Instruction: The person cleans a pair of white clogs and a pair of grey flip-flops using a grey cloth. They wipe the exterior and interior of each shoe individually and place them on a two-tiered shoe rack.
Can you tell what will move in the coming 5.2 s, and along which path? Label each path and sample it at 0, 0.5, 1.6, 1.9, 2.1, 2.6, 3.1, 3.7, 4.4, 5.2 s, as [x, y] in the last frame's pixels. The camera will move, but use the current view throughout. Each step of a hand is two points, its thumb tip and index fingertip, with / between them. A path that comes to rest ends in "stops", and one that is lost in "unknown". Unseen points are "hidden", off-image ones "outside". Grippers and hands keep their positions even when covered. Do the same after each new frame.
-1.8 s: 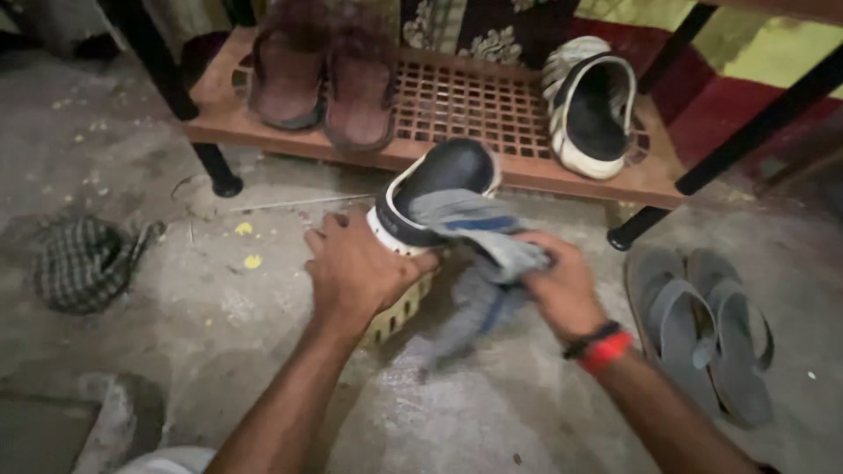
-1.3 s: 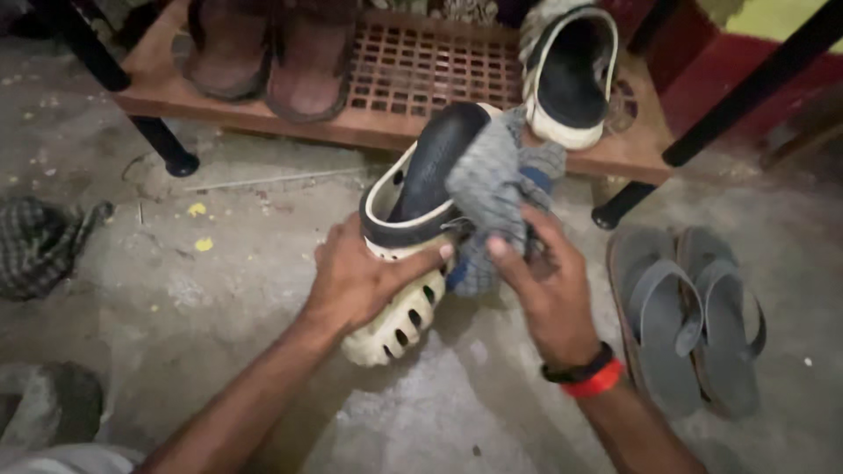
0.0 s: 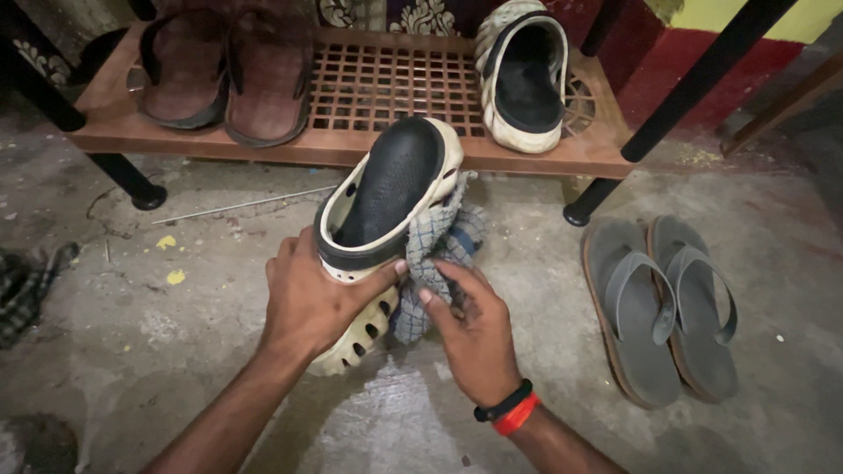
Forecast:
white clog with black insole: [382, 237] [393, 224] [351, 257] [332, 278] [305, 268] [169, 186] [142, 192] [133, 134] [160, 173] [174, 188]
grey cloth with blue stripe: [439, 250] [460, 232] [414, 223] [364, 202] [333, 66] outside [115, 120] [87, 90] [141, 50] [45, 93]
left hand: [403, 274]/[339, 236] [403, 295]/[377, 225] [389, 307]/[364, 294] [349, 264]/[331, 251] [287, 201]/[266, 220] [90, 163]/[136, 161] [102, 159]/[133, 134] [100, 140]/[146, 113] [196, 163]/[226, 139] [233, 196]/[245, 159]
right hand: [425, 296]/[428, 265] [462, 282]/[455, 253] [439, 292]/[422, 266] [414, 264]/[390, 235] [419, 169]/[379, 111] outside [219, 195]/[158, 108] [191, 133]/[108, 60] [204, 132]/[117, 65] [143, 175]/[76, 145]

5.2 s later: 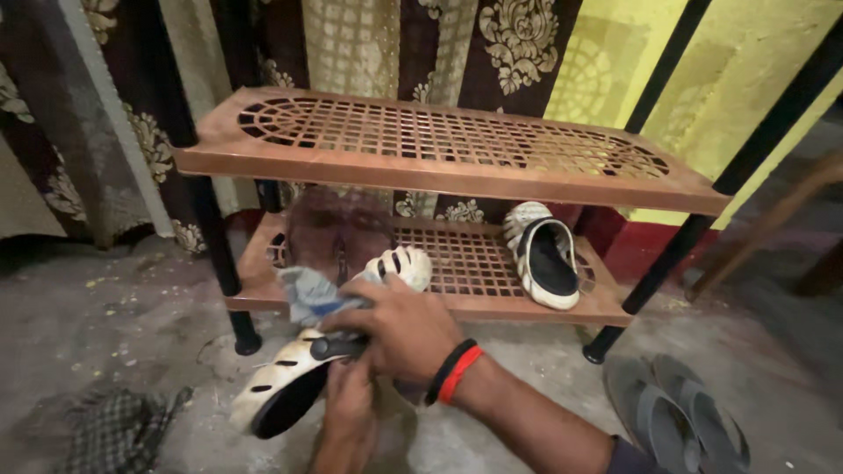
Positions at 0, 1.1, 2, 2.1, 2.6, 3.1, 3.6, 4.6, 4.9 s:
white clog with black insole: [329, 345] [350, 312] [384, 310] [390, 310] [404, 354] [372, 348] [379, 352] [381, 333] [426, 330]
grey cloth with blue stripe: [320, 298] [406, 320] [442, 355] [445, 353] [472, 355] [390, 395] [391, 398] [393, 404] [431, 395]
left hand: [374, 349]/[374, 321] [341, 351]/[336, 296] [342, 324]/[366, 308] [355, 325]/[378, 309] [400, 365]/[339, 326] [361, 367]/[332, 329] [376, 362]/[356, 333] [359, 350]/[345, 320] [405, 342]/[391, 314]
right hand: [366, 343]/[329, 327] [405, 354]/[413, 305] [415, 398]/[447, 332] [419, 393]/[448, 329] [457, 388]/[454, 349] [400, 443]/[382, 405] [390, 400]/[388, 389] [432, 432]/[420, 408] [450, 439]/[442, 413]

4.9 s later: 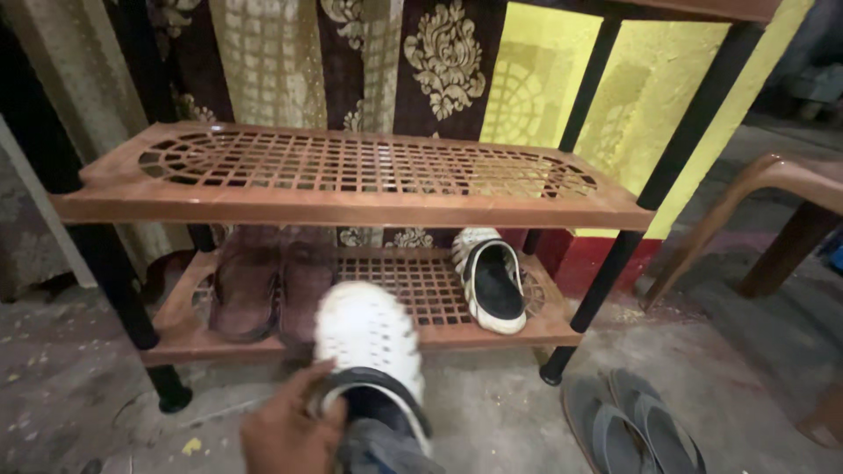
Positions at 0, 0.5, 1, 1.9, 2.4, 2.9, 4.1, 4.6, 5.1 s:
white clog with black insole: [371, 375] [530, 319] [579, 296] [560, 287] [544, 278] [538, 278] stops
white clog with black insole: [490, 279] [490, 279] [490, 279] [490, 280] [478, 277] stops
grey cloth with blue stripe: [382, 445] [564, 348] [605, 328] [589, 318] [560, 300] [549, 325] [573, 412] [681, 466] outside
left hand: [342, 394]/[327, 363] [407, 389]/[391, 355] [428, 404]/[411, 361] [484, 341]/[477, 309] [501, 349]/[479, 307] [499, 367]/[480, 308] [496, 365]/[471, 304] [497, 357]/[467, 301] [558, 463]/[541, 396]
right hand: outside/[395, 465] [553, 402]/[554, 376] [577, 365]/[600, 339] [574, 352]/[582, 327] [554, 340]/[546, 310] [550, 339]/[542, 310] [561, 393]/[559, 345] [654, 410]/[673, 414] [642, 425]/[661, 426]

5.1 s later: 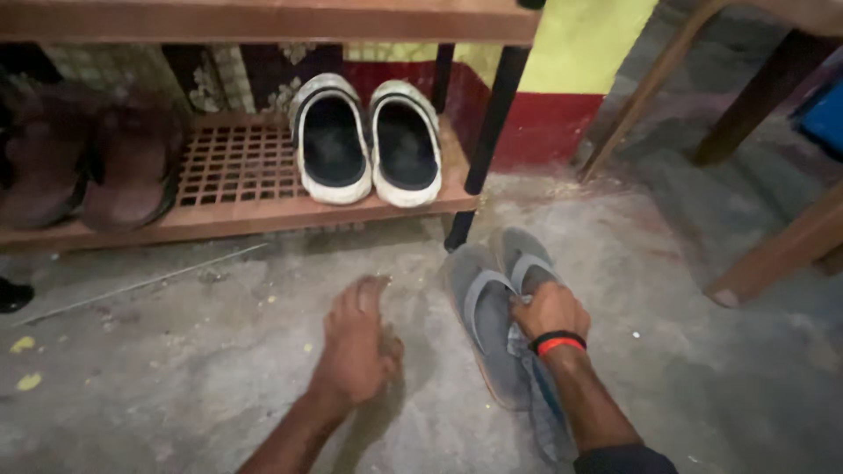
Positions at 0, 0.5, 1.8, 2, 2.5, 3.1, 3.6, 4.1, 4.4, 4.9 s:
grey cloth with blue stripe: [540, 388] [353, 433] [314, 358] [291, 363] [352, 310] [311, 326] [293, 344] [359, 322] [288, 354] [152, 333]
grey flip-flop: [535, 290] [323, 343] [259, 386] [264, 383] [215, 380] [220, 366] [213, 374] [233, 371] [195, 333] [33, 345]
grey flip-flop: [485, 320] [265, 383] [134, 385] stops
left hand: [393, 340]/[379, 272] [254, 371]/[243, 328] [235, 371]/[237, 339] [250, 387]/[247, 338] [246, 366]/[242, 326] [254, 360]/[251, 319] [227, 352]/[209, 310] [270, 350]/[269, 330] [198, 332]/[234, 307] [71, 315]/[112, 310]
right hand: [513, 300]/[536, 300] [319, 356]/[329, 343] [351, 313]/[370, 270] [286, 415]/[296, 322] [362, 308]/[383, 305] [313, 343]/[322, 328] [311, 362]/[332, 345] [355, 321]/[398, 294] [279, 387]/[299, 314] [161, 347]/[184, 277]

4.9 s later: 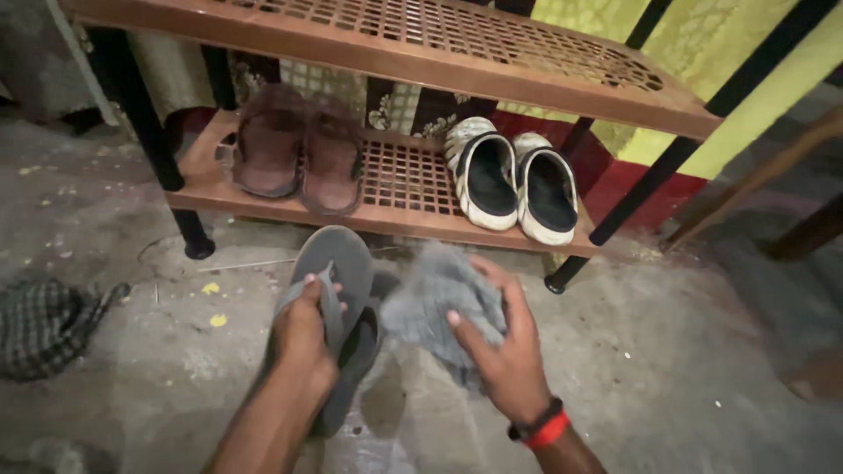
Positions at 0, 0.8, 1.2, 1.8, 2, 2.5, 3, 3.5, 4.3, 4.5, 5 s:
grey cloth with blue stripe: [444, 309] [365, 337] [356, 257] [380, 244] [371, 249] [353, 291] [368, 254] [363, 320] [347, 259] [309, 282] [331, 349]
grey flip-flop: [327, 303] [334, 293] [329, 305] [343, 303] [323, 328] [297, 362] [334, 296] [317, 275] [278, 319] [289, 318] [300, 296]
left hand: [315, 284]/[333, 285] [322, 272]/[330, 277] [350, 282]/[361, 285] [357, 299]/[364, 296] [360, 299]/[367, 302] [334, 304]/[342, 309] [343, 283]/[349, 289] [297, 259]/[305, 262] [293, 283]/[303, 285] [303, 286]/[312, 285] [273, 270]/[285, 269]
right hand: [452, 321]/[470, 273] [371, 344]/[365, 306] [345, 287]/[368, 212] [362, 260]/[396, 201] [359, 266]/[384, 210] [367, 331]/[351, 271] [365, 264]/[388, 212] [352, 343]/[371, 303] [327, 269]/[362, 223] [323, 303]/[315, 242] [326, 371]/[321, 319]

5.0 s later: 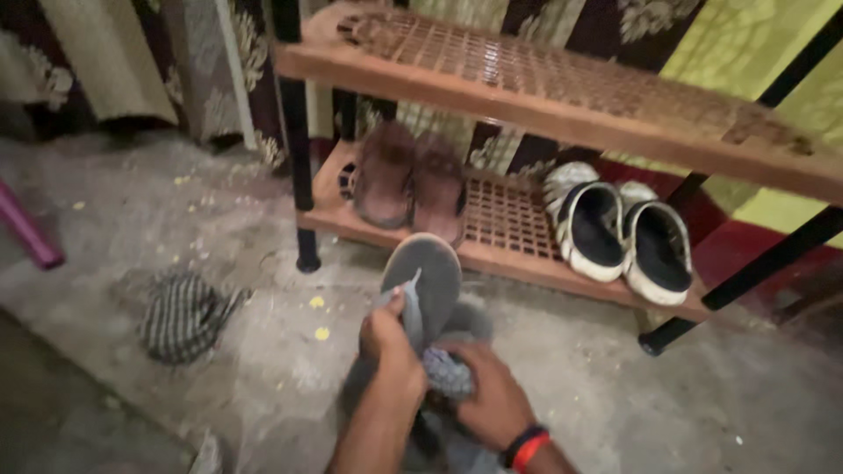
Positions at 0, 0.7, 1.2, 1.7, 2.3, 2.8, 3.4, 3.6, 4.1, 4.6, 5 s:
grey cloth with blue stripe: [448, 373] [466, 372] [546, 315] [530, 249] [523, 262] [527, 249] [513, 285] [543, 264] [517, 323] [470, 370] [473, 369]
grey flip-flop: [415, 316] [440, 301] [480, 317] [474, 323] [470, 318] [483, 287] [489, 273] [508, 273] [485, 295] [431, 288] [450, 294]
left hand: [397, 289]/[403, 289] [413, 276]/[438, 281] [464, 372]/[467, 286] [462, 326]/[425, 303] [458, 339]/[431, 302] [484, 331]/[444, 263] [482, 333]/[460, 291] [496, 342]/[477, 302] [457, 331]/[440, 313] [416, 295]/[415, 314] [439, 299]/[432, 318]
right hand: [441, 392]/[441, 342] [461, 400]/[452, 359] [550, 335]/[515, 292] [542, 272]/[533, 211] [514, 295]/[517, 247] [529, 273]/[526, 225] [506, 303]/[517, 260] [535, 277]/[549, 247] [511, 332]/[527, 294] [459, 374]/[473, 330] [453, 383]/[456, 332]

